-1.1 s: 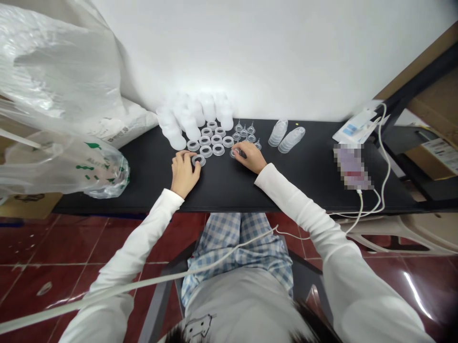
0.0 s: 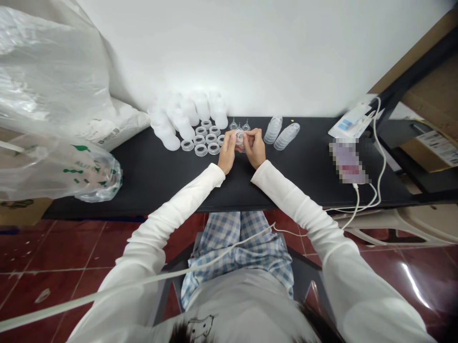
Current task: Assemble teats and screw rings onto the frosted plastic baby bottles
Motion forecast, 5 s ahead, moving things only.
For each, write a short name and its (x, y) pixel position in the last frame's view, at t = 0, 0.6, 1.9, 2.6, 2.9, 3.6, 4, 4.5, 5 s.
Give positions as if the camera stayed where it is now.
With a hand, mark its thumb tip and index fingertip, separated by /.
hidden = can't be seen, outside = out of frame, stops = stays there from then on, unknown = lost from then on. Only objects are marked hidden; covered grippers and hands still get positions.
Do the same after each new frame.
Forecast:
left hand: (234, 135)/(239, 134) (239, 137)/(235, 136) (240, 138)/(238, 139) (240, 135)/(234, 140) (242, 136)/(238, 137) (243, 139)/(237, 134) (242, 137)/(236, 135) (237, 137)/(239, 131) (239, 137)/(239, 127)
right hand: (243, 134)/(242, 133) (236, 137)/(237, 136) (239, 137)/(241, 139) (233, 138)/(235, 140) (237, 138)/(237, 138) (237, 137)/(239, 134) (240, 135)/(243, 135) (236, 135)/(239, 131) (239, 138)/(240, 129)

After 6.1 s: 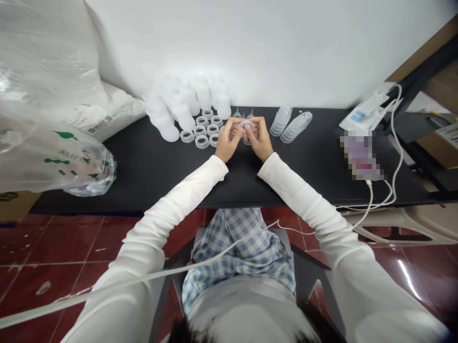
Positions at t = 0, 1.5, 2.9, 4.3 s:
right hand: (245, 127)/(243, 121) (244, 130)/(240, 129) (243, 132)/(240, 129) (244, 130)/(241, 126)

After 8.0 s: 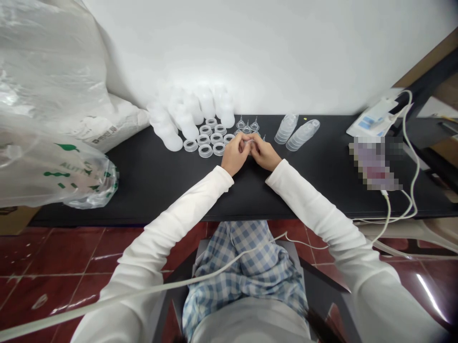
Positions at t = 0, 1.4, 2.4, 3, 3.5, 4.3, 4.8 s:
right hand: (247, 144)/(242, 140) (248, 142)/(245, 138) (248, 141)/(246, 140) (247, 138)/(249, 132) (247, 140)/(249, 137) (247, 143)/(243, 142) (248, 136)/(244, 138)

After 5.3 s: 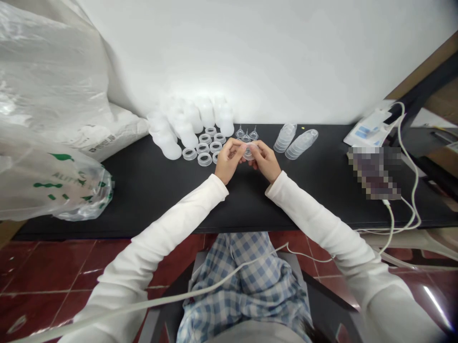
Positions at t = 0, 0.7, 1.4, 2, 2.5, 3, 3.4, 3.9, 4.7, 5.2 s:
left hand: (247, 145)/(242, 149) (250, 147)/(244, 150) (252, 150)/(247, 152) (252, 150)/(246, 153) (254, 151)/(248, 153) (251, 148)/(247, 148) (246, 144)/(243, 146) (250, 150)/(248, 145) (247, 147)/(240, 146) (244, 141)/(242, 146)
right hand: (248, 144)/(247, 150) (245, 150)/(246, 149) (247, 153)/(246, 152) (245, 156)/(245, 154) (245, 154)/(245, 153) (246, 151)/(242, 148) (244, 153)/(238, 144) (245, 150)/(243, 144) (243, 151)/(238, 145) (255, 144)/(245, 141)

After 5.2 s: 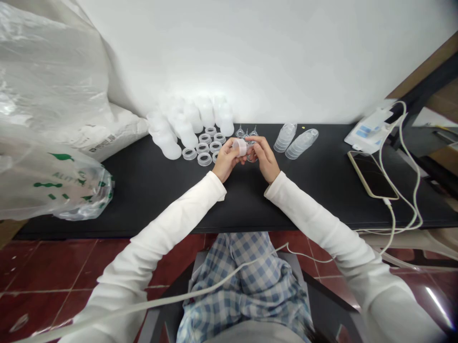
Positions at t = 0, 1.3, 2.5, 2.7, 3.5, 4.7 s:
left hand: (244, 140)/(242, 146) (240, 133)/(241, 156) (229, 125)/(244, 148) (238, 128)/(244, 155) (250, 140)/(235, 146) (254, 147)/(241, 147)
right hand: (255, 143)/(244, 141) (242, 154)/(241, 153) (242, 152)/(241, 142) (239, 155)/(239, 146) (252, 143)/(245, 142) (250, 145)/(244, 142)

